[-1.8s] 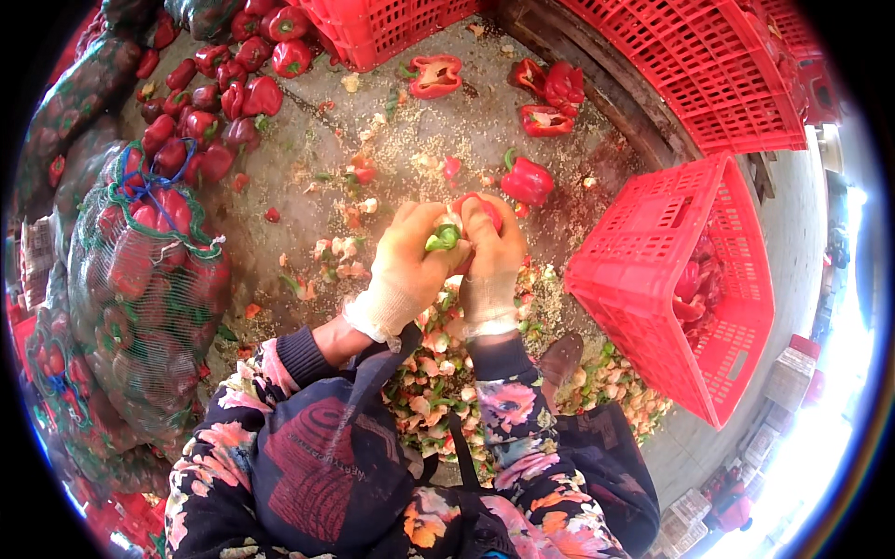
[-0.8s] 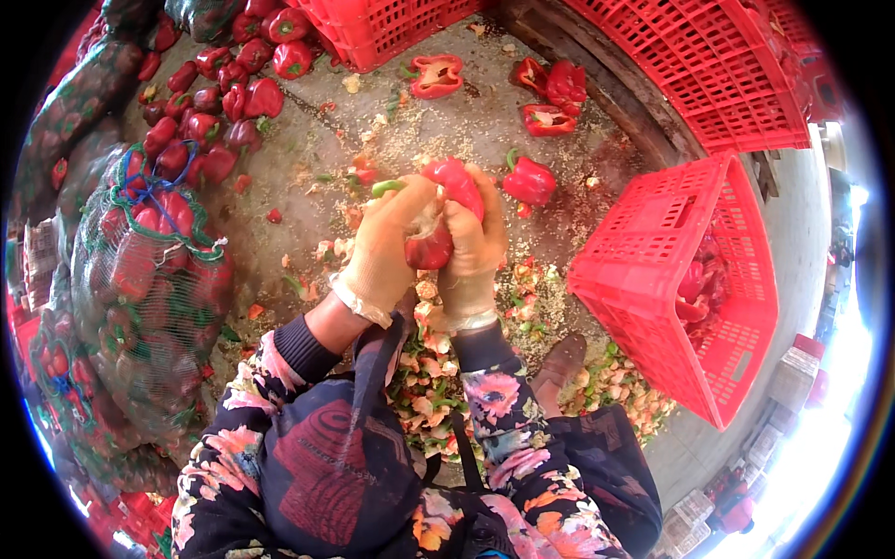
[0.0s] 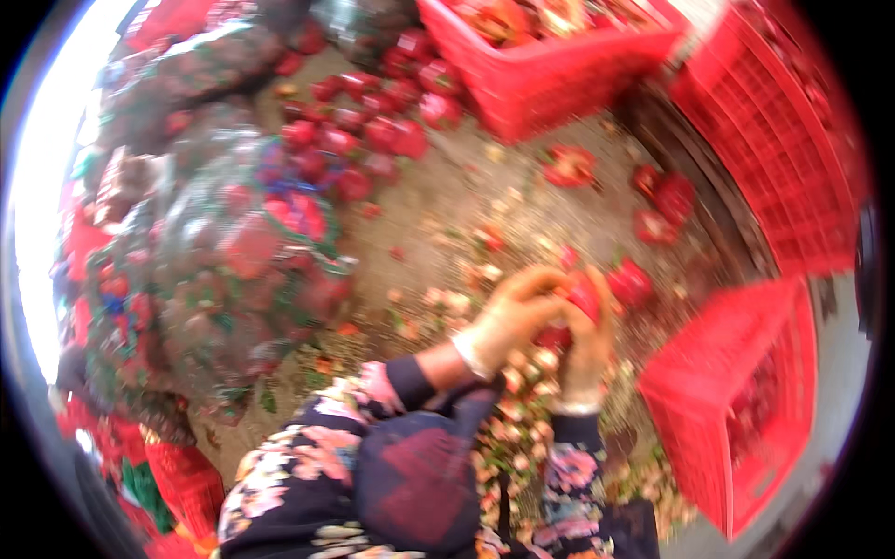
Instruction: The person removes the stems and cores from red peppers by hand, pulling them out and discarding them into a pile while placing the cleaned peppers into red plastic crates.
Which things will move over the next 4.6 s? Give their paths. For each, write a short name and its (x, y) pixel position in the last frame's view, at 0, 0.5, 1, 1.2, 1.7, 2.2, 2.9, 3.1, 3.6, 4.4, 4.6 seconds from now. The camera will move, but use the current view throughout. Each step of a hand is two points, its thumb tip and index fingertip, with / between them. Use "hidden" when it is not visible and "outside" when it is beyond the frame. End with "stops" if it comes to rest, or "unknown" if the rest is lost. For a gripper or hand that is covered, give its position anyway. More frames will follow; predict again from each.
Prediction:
small red bell pepper: (573, 307) (563, 321) (564, 328) (576, 329) (783, 382) hidden hidden hidden hidden hidden hidden
whole red bell pepper with green stem: (629, 284) (629, 284) (629, 284) (629, 284) (629, 284) (631, 286) (559, 319) (584, 315) (572, 338) (629, 355) (583, 348)
left hand: (570, 318)/(578, 303) (571, 318)/(586, 300) (560, 292)/(553, 313) (549, 315)/(560, 318) (550, 368)/(560, 358) (541, 344)/(545, 328) (552, 296)/(570, 297) (585, 331)/(591, 297) (582, 358)/(587, 342) (556, 391)/(596, 339) (579, 352)/(595, 350)
right hand: (579, 308)/(598, 277) (576, 317)/(578, 276) (595, 304)/(574, 282) (606, 307)/(589, 276) (760, 361)/(797, 357) (627, 304)/(643, 266) (560, 330)/(580, 286) (624, 298)/(601, 278) (598, 304)/(578, 297) (668, 325)/(632, 297) (612, 322)/(593, 302)

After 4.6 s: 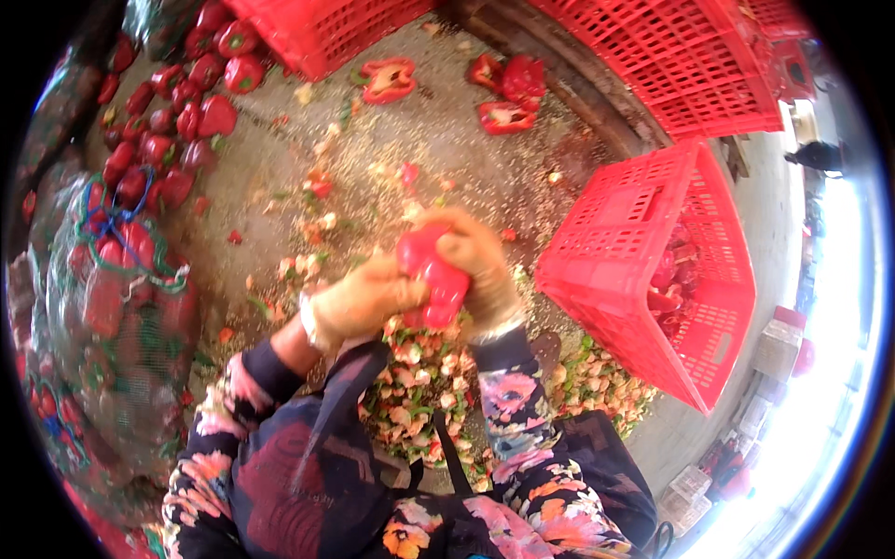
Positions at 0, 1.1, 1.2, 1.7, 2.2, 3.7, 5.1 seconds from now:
narrow red pepper half: (506, 117) (507, 128) (493, 131) (418, 235) (416, 268) hidden hidden
large split red pepper: (523, 81) (523, 81) (523, 81) (523, 81) (523, 81) (523, 81) (405, 227)
left hand: (424, 284)/(447, 273) (348, 250)/(350, 235) (351, 233)/(351, 213) (414, 277)/(421, 219) (418, 281)/(430, 256) (428, 307)/(424, 282) (421, 285)/(418, 243)
right hand: (451, 237)/(427, 219) (521, 146)/(521, 133) (508, 143)/(507, 137) (438, 213)/(419, 207) (416, 205)/(420, 233) (718, 219)/(739, 216) (440, 208)/(393, 210)

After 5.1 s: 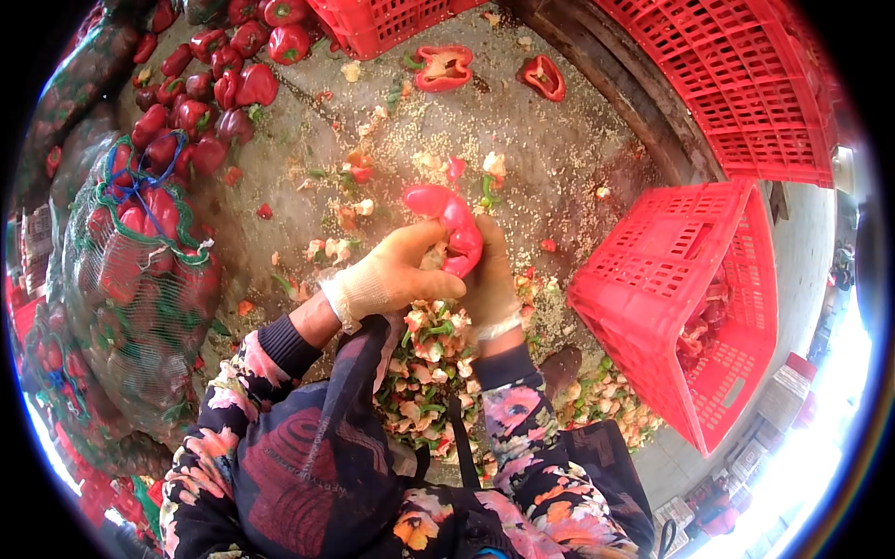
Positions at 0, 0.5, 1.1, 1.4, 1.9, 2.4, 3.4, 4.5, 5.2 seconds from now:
large split red pepper: (450, 228) (743, 324) hidden hidden hidden hidden hidden hidden hidden
small red pepper half: (543, 77) (543, 77) (535, 70) (546, 107) (753, 213) hidden hidden hidden hidden
red pepper half with stem: (442, 67) (442, 67) (442, 67) (440, 66) (398, 122) (495, 401) outside hidden (609, 542)
left hand: (458, 290)/(461, 245) (442, 319)/(446, 299) (374, 176)/(372, 159) (412, 91)/(442, 75) (409, 123)/(411, 123) (493, 431)/(542, 341) outside unknown
right hand: (490, 212)/(439, 205) (780, 349)/(809, 314) (533, 79)/(547, 64) (563, 97)/(559, 81) (754, 242)/(771, 213) (424, 506)/(514, 324) unknown

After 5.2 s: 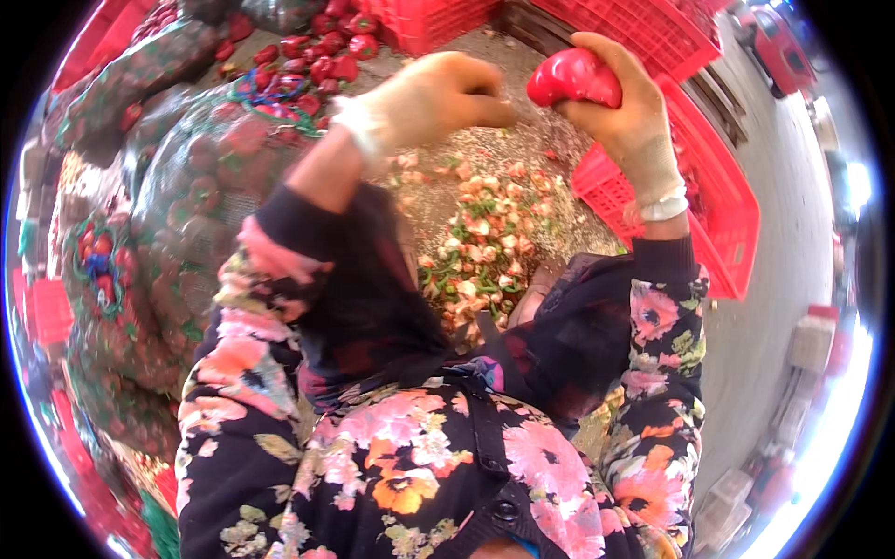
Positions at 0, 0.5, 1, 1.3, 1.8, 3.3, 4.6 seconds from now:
pile of pepper stems and cores: (478, 252) (478, 252) (478, 252) (478, 252) (507, 323) (456, 292) (456, 292)
left hand: (498, 118)/(492, 113) (206, 109)/(216, 117) (359, 213)/(343, 188) (333, 180)/(311, 160) (466, 289)/(479, 286) (365, 260)/(365, 255) unknown
right hand: (563, 101)/(579, 37) (672, 166)/(672, 166) (530, 174)/(535, 153) (394, 136)/(394, 115) (565, 321)/(560, 307) (646, 251)/(648, 247) (423, 313)/(425, 308)

